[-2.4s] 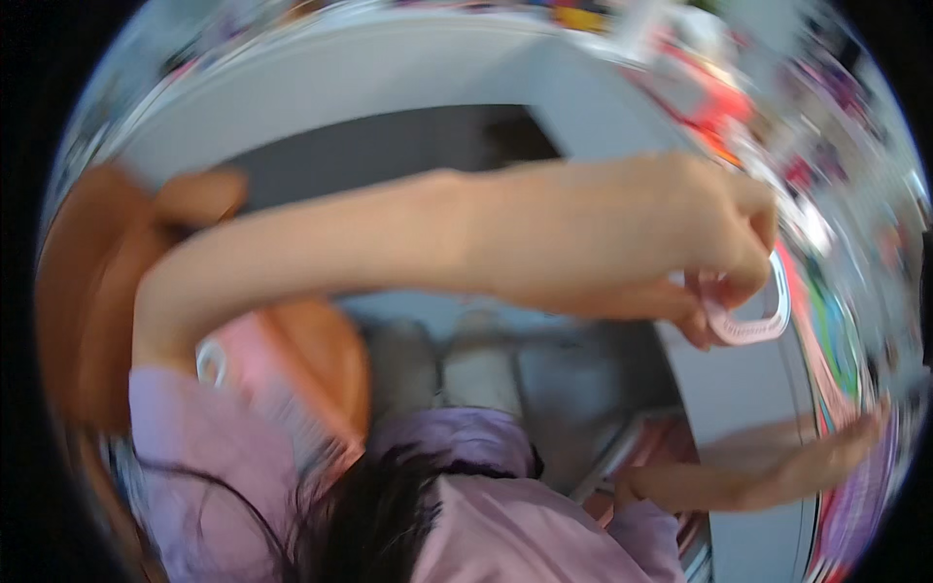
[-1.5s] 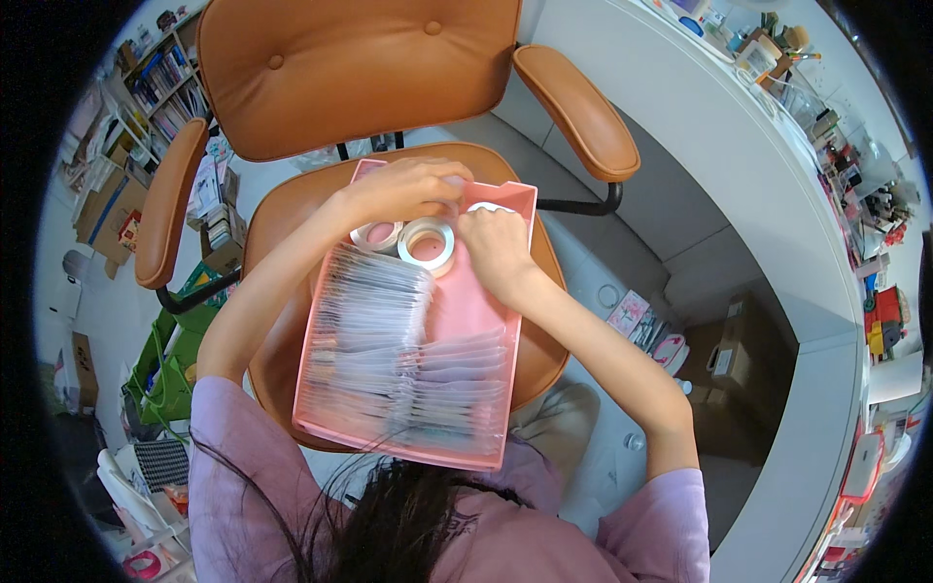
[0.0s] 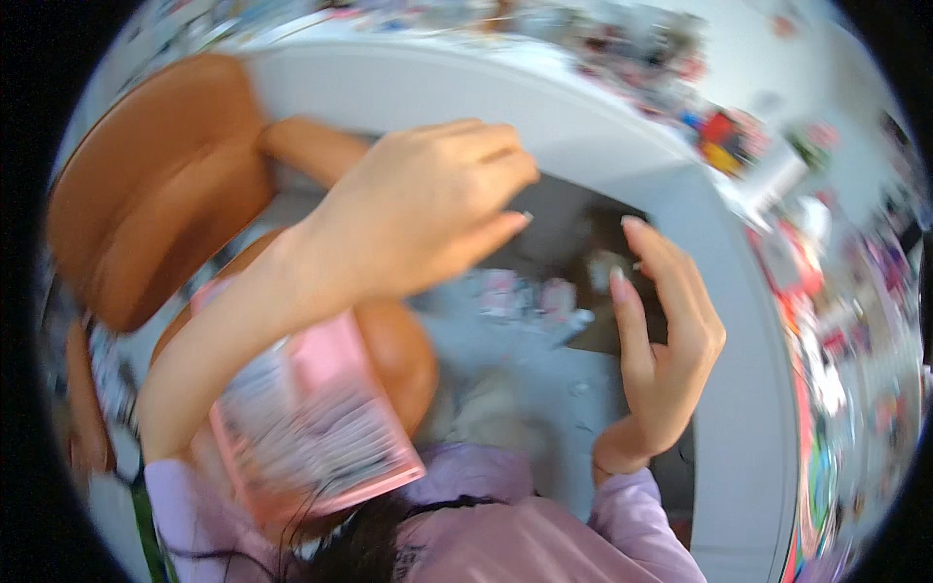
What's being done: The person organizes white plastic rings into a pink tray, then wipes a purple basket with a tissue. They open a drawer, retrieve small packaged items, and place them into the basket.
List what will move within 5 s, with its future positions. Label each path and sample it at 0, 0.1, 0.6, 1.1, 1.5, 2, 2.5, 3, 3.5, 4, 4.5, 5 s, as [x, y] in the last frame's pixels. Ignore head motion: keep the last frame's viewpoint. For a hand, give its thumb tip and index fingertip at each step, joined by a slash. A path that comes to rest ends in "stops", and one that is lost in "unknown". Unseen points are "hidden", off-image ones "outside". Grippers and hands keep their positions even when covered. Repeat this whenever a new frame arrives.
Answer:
mint green oval plastic ring: hidden hidden [829, 475] [827, 481] [699, 338] [256, 302] [321, 347] [322, 344] [308, 347] stops
white oval plastic ring: hidden hidden hidden [822, 489] [711, 348] [289, 289] [371, 261] [337, 282] [335, 281] [293, 302] [290, 313] [300, 308]
left hand: [503, 227]/[516, 177] [660, 264]/[693, 228] [820, 487]/[836, 474] [805, 496]/[815, 478] [663, 388]/[687, 347] [265, 336]/[259, 315] [323, 370]/[316, 363] [315, 356]/[322, 355] [220, 300]/[209, 286] [253, 333]/[259, 289] [265, 343]/[278, 313] [257, 335]/[267, 319]
right hand: [614, 282]/[637, 231] [722, 281]/[757, 238] [838, 503]/[847, 498] [833, 524]/[838, 518] [743, 379]/[704, 285] [279, 287]/[284, 259] [364, 254]/[370, 227] [330, 281]/[336, 254] [323, 302]/[342, 238] [298, 327]/[294, 277] [302, 330]/[288, 292] [312, 318]/[297, 290]

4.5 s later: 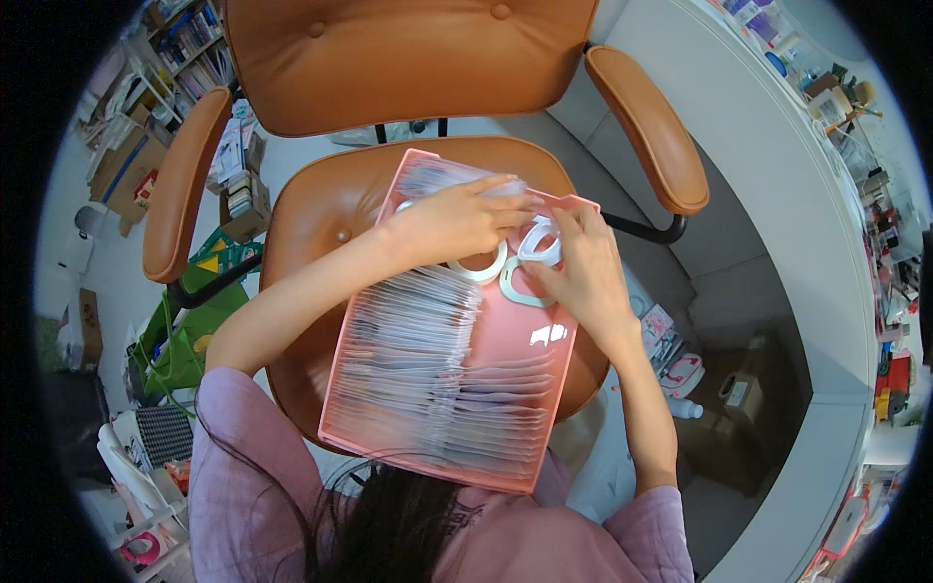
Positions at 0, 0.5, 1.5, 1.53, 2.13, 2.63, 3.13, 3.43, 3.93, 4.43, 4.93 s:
white oval plastic ring: [542, 240] [544, 238] [536, 231] [537, 232] hidden hidden hidden hidden hidden hidden [556, 227]
white oval plastic ring: outside outside outside outside outside outside outside outside outside hidden [799, 343]
pinkish-white oval plastic ring: outside outside outside outside outside outside outside outside outside hidden [783, 352]
white oval plastic ring: outside outside outside outside outside outside outside outside outside hidden [769, 362]
gray and white oval plastic ring: outside outside outside outside outside outside outside outside outside hidden [757, 374]
left hand: [486, 238]/[521, 224] [484, 226]/[506, 220] [512, 222]/[533, 202] [511, 222]/[533, 203] [820, 409]/[846, 413] unknown
right hand: [540, 263]/[558, 221] [549, 256]/[556, 222] [542, 241]/[544, 243] [542, 241]/[544, 244] [843, 421]/[882, 400] unknown

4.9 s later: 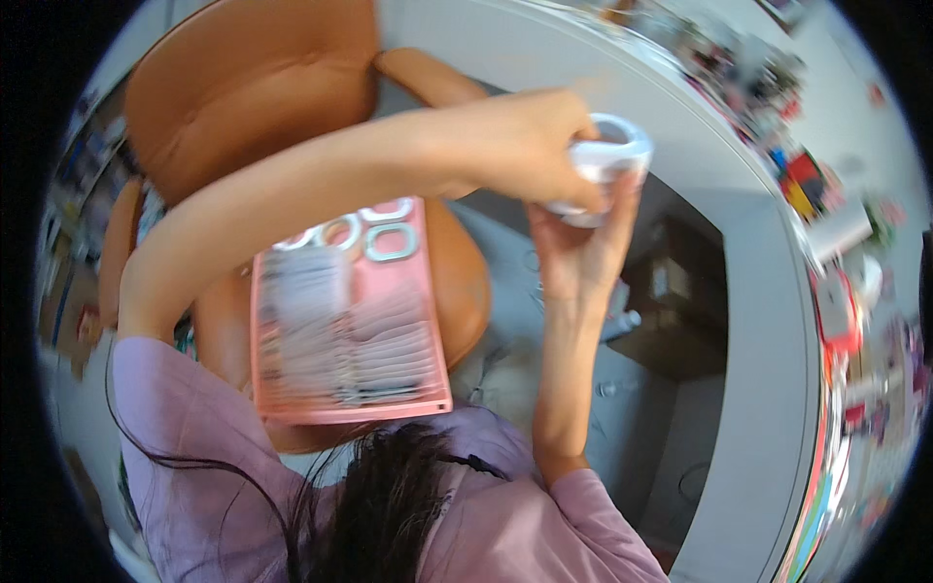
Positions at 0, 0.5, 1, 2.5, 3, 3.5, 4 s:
bluish-white oval plastic ring: [608, 143] [391, 220] [380, 213] [391, 227] stops
white oval plastic ring: [604, 163] [397, 233] [484, 252] [414, 196] [393, 267] [396, 282] [397, 283]
pinkish-white oval plastic ring: [598, 181] [405, 244] [486, 264] [456, 233] [509, 243] [496, 247] [497, 251]
white oval plastic ring: [590, 197] [412, 255] [488, 275] [461, 249] [511, 256] [499, 260] [499, 264]
gray and white oval plastic ring: [585, 211] [418, 266] [491, 286] [465, 264] [513, 269] [503, 274] [502, 278]
left hand: [601, 215]/[579, 182] [404, 261]/[379, 160] [365, 248]/[397, 193] [406, 248]/[430, 151] [362, 293]/[398, 250] [378, 299]/[408, 269] [390, 280]/[399, 274]
right hand: [635, 172]/[597, 141] [431, 219]/[402, 199] [529, 243]/[478, 215] [490, 212]/[456, 202] [550, 222]/[511, 208] [537, 227]/[495, 213] [534, 230]/[493, 219]

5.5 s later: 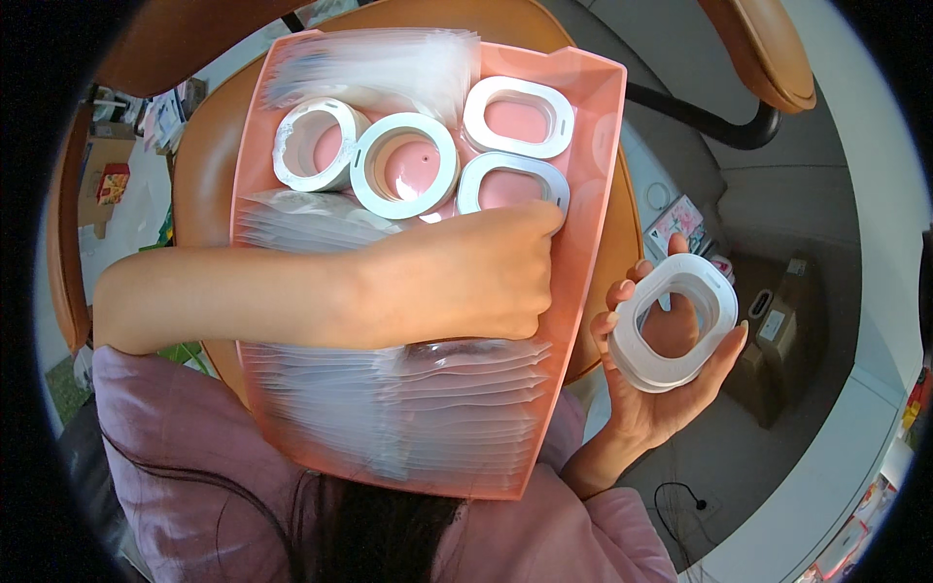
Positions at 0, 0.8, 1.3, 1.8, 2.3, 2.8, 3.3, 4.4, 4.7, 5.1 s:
white oval plastic ring: hidden [503, 308] [503, 308] [503, 308] [503, 308] [505, 306] [508, 304] [501, 282] [503, 272] [505, 299]
pinkish-white oval plastic ring: [674, 316] [670, 324] [655, 374] [498, 278] [561, 291] [638, 369] [680, 344] [697, 375] [692, 371] [679, 368]
white oval plastic ring: [668, 334] [663, 337] [650, 297] [685, 330] [678, 342] [688, 335] [698, 328] [707, 363] [705, 357] [694, 353]
gray and white oval plastic ring: [662, 350] [657, 354] [668, 351] [678, 349] [671, 360] [680, 358] [689, 356] [699, 383] [696, 378] [685, 375]
left hand: [467, 281]/[455, 278] [522, 294]/[628, 231] [548, 370]/[745, 206] [454, 281]/[516, 258] [480, 300]/[632, 216] [581, 399]/[640, 323] [479, 272]/[476, 262] [452, 294]/[451, 269] [467, 281]/[471, 267] [532, 294]/[538, 240]
right hand: [749, 331]/[676, 241] [755, 349]/[689, 241] [749, 323]/[688, 231] [755, 338]/[700, 244] [724, 376]/[693, 255] [679, 346]/[635, 247] [732, 366]/[706, 245] [734, 395]/[723, 295] [732, 389]/[717, 287] [725, 388]/[704, 275]

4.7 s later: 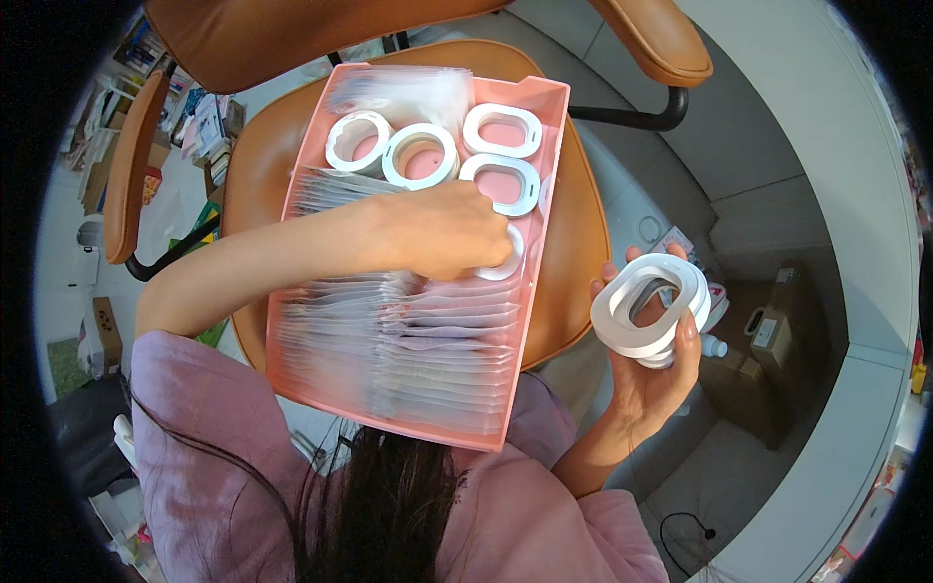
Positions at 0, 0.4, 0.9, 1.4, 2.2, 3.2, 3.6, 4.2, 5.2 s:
pinkish-white oval plastic ring: [644, 303] [628, 293] [578, 258] [471, 208] [486, 249] [491, 245] stops
white oval plastic ring: [662, 303] [645, 292] [623, 271] [678, 279] [650, 277] [599, 249] [473, 161] [473, 285] [479, 283]
gray and white oval plastic ring: [657, 324] [643, 315] [631, 296] [681, 303] [658, 303] [633, 257] [585, 304] [516, 415] [522, 419]
left hand: [458, 259]/[462, 248] [497, 234]/[503, 201] [529, 328]/[596, 229] [427, 251]/[463, 175] [447, 258]/[461, 237] [569, 337]/[570, 293] [468, 236]/[485, 209] [458, 317]/[495, 263] [459, 296]/[482, 284]
right hand: [685, 314]/[670, 250] [671, 303]/[653, 238] [592, 283]/[668, 220] [696, 274]/[724, 242] [666, 278]/[695, 234] [648, 272]/[638, 194] [527, 341]/[570, 238] [500, 442]/[485, 377] [505, 445]/[495, 368]

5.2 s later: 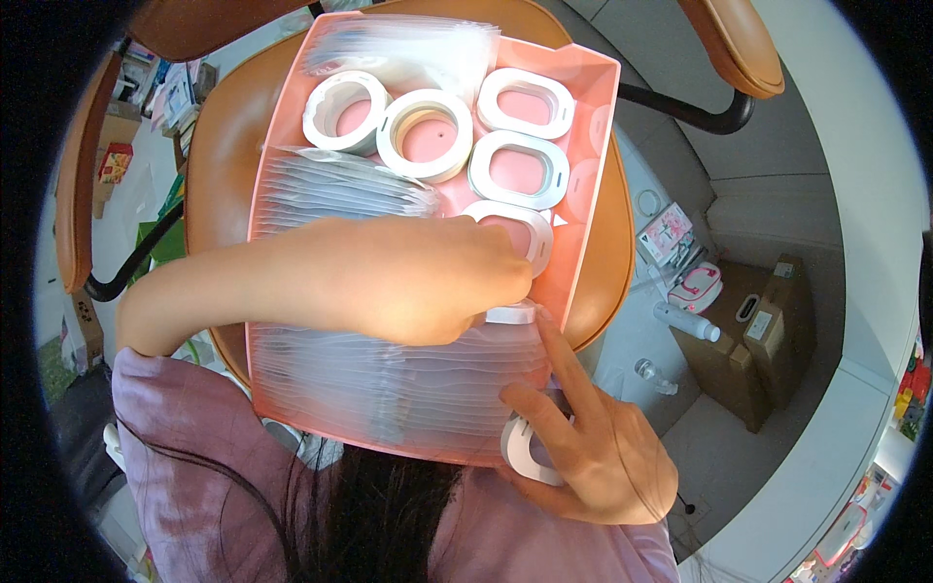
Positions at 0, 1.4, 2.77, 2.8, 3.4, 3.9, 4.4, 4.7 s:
white oval plastic ring: [497, 299] hidden hidden hidden [509, 240] [499, 241] stops
gray and white oval plastic ring: [541, 445] [709, 287] [700, 297] [700, 297] [682, 294] [666, 211] [521, 168] [518, 169]
left hand: [471, 310]/[496, 292] [474, 330]/[471, 307] [483, 275]/[495, 257] [485, 275]/[496, 256] [469, 287]/[478, 276] [578, 245]/[664, 134] [481, 180]/[512, 135] [480, 179]/[517, 136]
right hand: [521, 467]/[513, 393] [806, 305]/[747, 201] [779, 310]/[734, 223] [778, 309]/[734, 224] [754, 292]/[717, 219] [635, 271]/[743, 150] [716, 191]/[726, 159] [717, 201]/[713, 166]

